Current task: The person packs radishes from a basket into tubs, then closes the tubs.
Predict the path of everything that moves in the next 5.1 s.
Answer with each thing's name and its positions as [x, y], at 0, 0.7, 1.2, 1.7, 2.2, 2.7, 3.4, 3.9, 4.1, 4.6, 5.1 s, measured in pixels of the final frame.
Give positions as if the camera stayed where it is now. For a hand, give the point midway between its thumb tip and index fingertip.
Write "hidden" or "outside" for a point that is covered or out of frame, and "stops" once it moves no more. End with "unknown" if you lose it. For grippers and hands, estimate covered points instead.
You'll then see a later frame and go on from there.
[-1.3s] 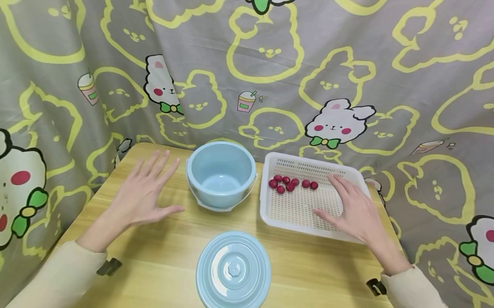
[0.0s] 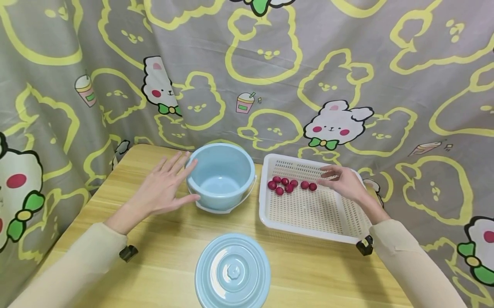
small red radish: [313, 187] [313, 187] [313, 187] [313, 187] [313, 187] [313, 187] [311, 190] [312, 184] [310, 182] [306, 175] [301, 171]
right hand: [320, 176] [323, 175] [321, 175] [320, 178] [320, 182] [315, 185] [311, 191] [310, 184] [310, 182] [307, 174] [302, 169]

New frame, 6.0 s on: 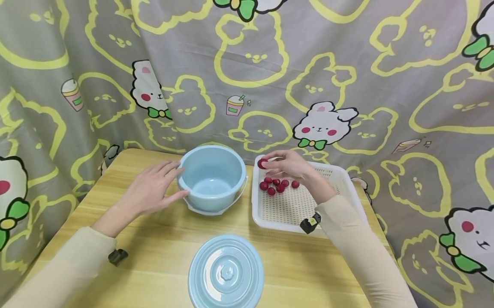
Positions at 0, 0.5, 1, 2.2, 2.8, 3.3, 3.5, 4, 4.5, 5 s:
small red radish: [262, 163] [244, 164] [229, 164] [202, 190] [202, 190] hidden hidden hidden hidden hidden
right hand: [263, 162] [244, 163] [228, 164] [211, 168] [216, 163] [230, 161] [239, 159] [264, 158] [285, 160] [296, 164]

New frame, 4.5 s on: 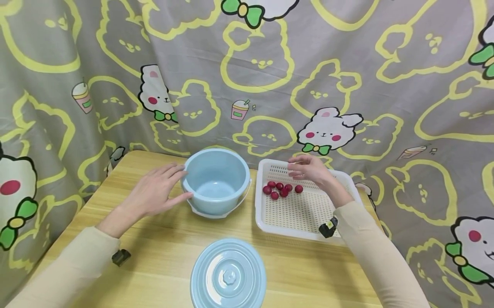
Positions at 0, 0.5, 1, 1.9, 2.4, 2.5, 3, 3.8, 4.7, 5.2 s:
small red radish: [299, 189] [299, 189] [299, 189] [299, 189] [299, 189] [299, 189] [297, 188] [297, 189] [294, 179] [288, 171]
right hand: [290, 164] [301, 169] [307, 174] [304, 183] [302, 186] [301, 187] [296, 190] [297, 190] [295, 180] [288, 171]

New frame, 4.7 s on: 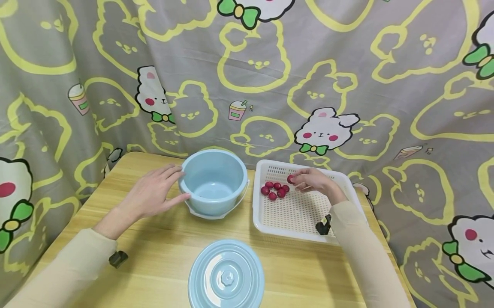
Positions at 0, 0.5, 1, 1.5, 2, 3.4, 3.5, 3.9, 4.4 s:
small red radish: [291, 179] [285, 171] [275, 165] [262, 160] [243, 159] [211, 171] [211, 172] [227, 195] [227, 195]
right hand: [292, 180] [286, 171] [276, 165] [263, 161] [243, 159] [209, 172] [208, 173] [208, 174] [215, 168]

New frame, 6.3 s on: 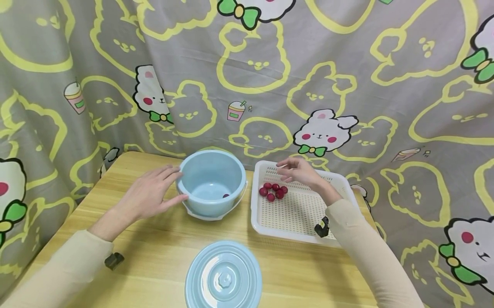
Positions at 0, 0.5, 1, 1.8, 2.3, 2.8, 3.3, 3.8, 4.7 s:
small red radish: [284, 189] [284, 189] [284, 189] [284, 189] [284, 189] [284, 191] [284, 191] [288, 187] [284, 177]
right hand: [278, 169] [286, 173] [288, 179] [286, 186] [284, 188] [283, 192] [283, 193] [288, 189] [284, 179]

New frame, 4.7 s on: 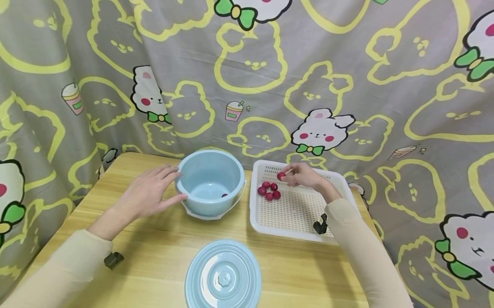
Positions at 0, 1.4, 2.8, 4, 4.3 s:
small red radish: [282, 176] [256, 166] [216, 169] [198, 187] [193, 192]
right hand: [282, 178] [257, 167] [215, 170] [207, 176] [211, 173]

